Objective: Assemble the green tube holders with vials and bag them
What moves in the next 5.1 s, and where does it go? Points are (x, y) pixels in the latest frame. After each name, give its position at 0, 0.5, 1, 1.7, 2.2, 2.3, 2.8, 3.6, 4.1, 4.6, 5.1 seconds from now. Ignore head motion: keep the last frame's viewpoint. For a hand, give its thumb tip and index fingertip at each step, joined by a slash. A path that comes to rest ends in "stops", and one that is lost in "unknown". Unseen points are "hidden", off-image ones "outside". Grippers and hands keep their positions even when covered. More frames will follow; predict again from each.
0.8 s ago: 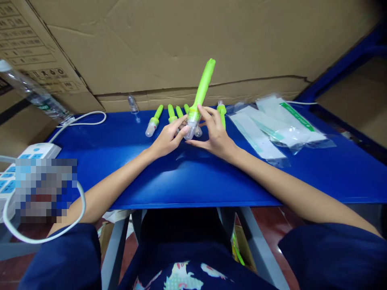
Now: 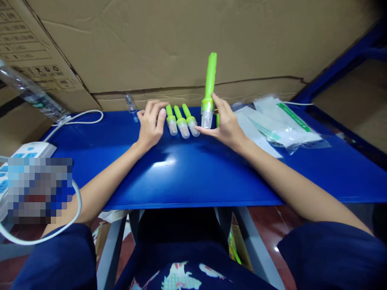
green tube holder with clear cap: (209, 92) (200, 117) (199, 125) stops
green tube holder with vial: (218, 120) (218, 120) (217, 119) (217, 131) (215, 131) (215, 131) (212, 132) (216, 131) (218, 131) (196, 117) (190, 126)
clear plastic cap: (131, 103) (131, 103) (129, 101) (134, 103) (133, 108) (133, 108) (134, 106) (132, 106) (128, 102) (163, 117) (173, 124)
left hand: (165, 111)/(170, 105) (132, 104)/(133, 103) (136, 106)/(136, 102) (140, 111)/(141, 107) (139, 117)/(139, 107) (139, 118)/(138, 107) (138, 108)/(135, 103) (141, 105)/(133, 103) (136, 104)/(127, 90) (171, 123)/(167, 106) (179, 131)/(176, 116)
right hand: (195, 128)/(207, 92) (194, 135)/(199, 114) (210, 112)/(207, 113) (219, 112)/(219, 114) (217, 115)/(218, 115) (214, 119)/(215, 116) (208, 124)/(217, 115) (212, 124)/(218, 118) (212, 124)/(216, 114) (205, 119)/(195, 104) (196, 124)/(188, 109)

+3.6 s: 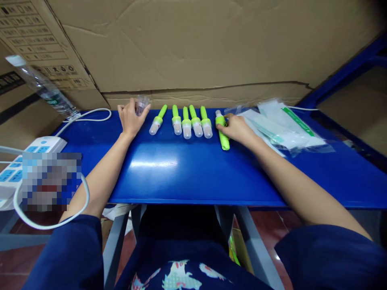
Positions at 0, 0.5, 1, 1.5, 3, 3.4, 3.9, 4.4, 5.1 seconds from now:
green tube holder with vial: (222, 130) (224, 130) (206, 114) (202, 121) (187, 123) stops
clear plastic cap: (141, 105) (139, 100) (171, 115) (180, 123) (168, 124) (166, 121) stops
left hand: (149, 104)/(141, 102) (144, 103)/(137, 90) (177, 122)/(173, 106) (185, 130)/(182, 116) (179, 131)/(175, 116) (177, 127)/(171, 113) (176, 123)/(170, 112) (178, 124)/(171, 114) (177, 124)/(170, 116)
right hand: (217, 125)/(222, 119) (217, 125)/(220, 116) (211, 120)/(201, 104) (202, 124)/(194, 109) (205, 121)/(203, 121) (203, 123)/(206, 117) (204, 121)/(205, 111) (208, 120)/(206, 120) (205, 124)/(204, 118)

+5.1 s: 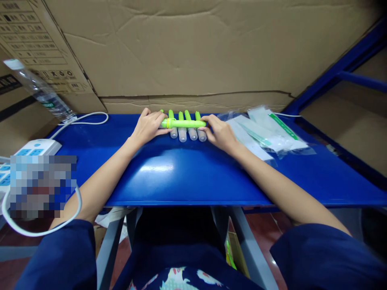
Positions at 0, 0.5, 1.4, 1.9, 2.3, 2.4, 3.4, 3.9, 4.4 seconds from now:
green tube holder with vial: (183, 124) (181, 122) (182, 125) (183, 128) (181, 124) (181, 125) (183, 123) (201, 110) (203, 109)
clear plastic cap: (163, 124) (161, 124) (161, 126) hidden hidden hidden (165, 125) (182, 133) (191, 131)
left hand: (173, 128)/(166, 120) (170, 129)/(164, 120) (171, 131)/(164, 122) (178, 136)/(167, 126) (172, 131)/(167, 121) (171, 130)/(166, 120) (170, 130)/(169, 115) (187, 133)/(189, 119) (191, 128)/(194, 120)
right hand: (199, 128)/(198, 123) (196, 129)/(195, 119) (195, 130)/(194, 123) (199, 128)/(197, 127) (194, 131)/(193, 121) (195, 130)/(193, 121) (200, 120)/(200, 116) (193, 127)/(188, 131) (197, 122)/(197, 124)

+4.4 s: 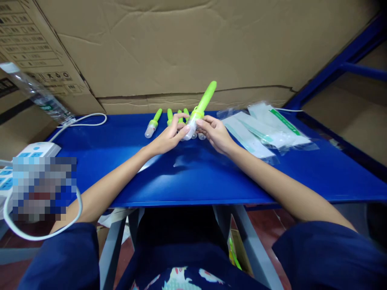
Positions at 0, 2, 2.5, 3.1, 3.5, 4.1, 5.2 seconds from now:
green tube holder with vial: (201, 107) (209, 127) (209, 127) hidden hidden (210, 121) (206, 118)
clear plastic cap: (190, 130) (212, 132) (212, 132) hidden hidden hidden (226, 119)
clear plastic bag with white and green insert: (246, 136) (243, 136) (223, 101) (187, 112) (179, 116) (161, 120) (151, 123)
left hand: (190, 127)/(193, 118) (179, 119)/(180, 123) (169, 109)/(175, 120) (190, 133)/(186, 108) (184, 127)/(177, 107) (165, 128)/(166, 107) (166, 127)/(162, 114)
right hand: (196, 120)/(196, 123) (236, 124)/(239, 123) (230, 104)/(231, 108) (191, 117)/(194, 127) (190, 121)/(190, 129) (212, 127)/(208, 118) (210, 125)/(207, 114)

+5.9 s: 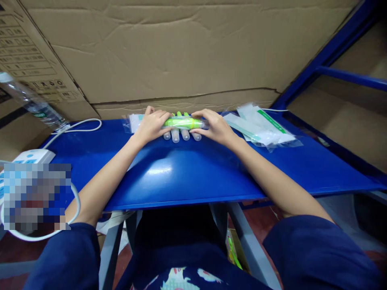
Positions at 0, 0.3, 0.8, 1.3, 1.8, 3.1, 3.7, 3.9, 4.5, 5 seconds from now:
green tube holder with vial: (186, 122) (186, 123) (178, 123) (171, 125) (166, 126) (154, 125) (158, 131) (163, 136) (179, 135) (181, 134)
clear plastic cap: (204, 124) (203, 124) (194, 123) (188, 124) (183, 126) (176, 126) (167, 111) (172, 116) (182, 115) (182, 114)
clear plastic bag with white and green insert: (162, 122) (157, 123) (158, 123) (160, 124) (159, 124) (156, 125) (159, 132) (164, 137) (179, 137) (180, 135)
green tube holder with clear cap: (140, 133) (140, 133) (140, 133) (140, 133) (140, 133) (140, 133) (140, 133) (140, 133) (155, 120) (157, 128)
left hand: (173, 127)/(172, 119) (167, 125)/(169, 119) (165, 126)/(166, 118) (170, 130)/(170, 120) (169, 130)/(170, 121) (170, 131)/(169, 122) (171, 123)/(162, 112) (178, 125)/(168, 118) (159, 120)/(153, 115) (156, 115)/(152, 123)
right hand: (190, 132)/(189, 119) (191, 131)/(193, 118) (191, 127)/(190, 122) (186, 130)/(189, 123) (189, 127)/(190, 126) (186, 134)/(180, 132) (187, 122)/(189, 114) (180, 117)/(182, 123) (181, 111)/(185, 117) (181, 106)/(187, 114)

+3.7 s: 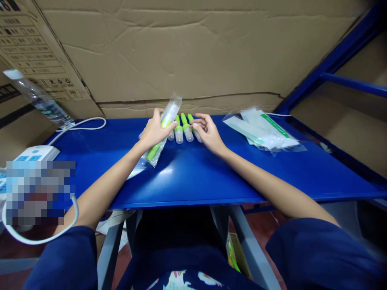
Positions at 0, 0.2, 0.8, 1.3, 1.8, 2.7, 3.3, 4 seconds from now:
green tube holder with vial: (163, 131) (167, 137) (183, 136) (184, 135) (179, 135) (181, 140) (181, 141) (182, 144)
clear plastic cap: (172, 111) (177, 117) (186, 116) (187, 115) (179, 115) (180, 120) (180, 120) (179, 123)
clear plastic bag with white and green insert: (163, 132) (167, 137) (182, 137) (184, 136) (179, 135) (181, 142) (181, 143) (182, 146)
green tube holder with clear cap: (144, 132) (144, 132) (160, 120) (161, 128) (161, 134) stops
left hand: (175, 123)/(167, 112) (182, 126)/(172, 119) (163, 121)/(157, 115) (160, 115)/(156, 123) (181, 101)/(178, 109) (179, 112)/(179, 109) (178, 113)/(177, 109) (172, 103)/(175, 113)
right hand: (191, 123)/(193, 116) (185, 118)/(186, 124) (185, 112)/(189, 118) (186, 107)/(192, 115) (178, 99)/(181, 113) (180, 112)/(182, 112) (182, 115)/(180, 110) (184, 117)/(185, 116)

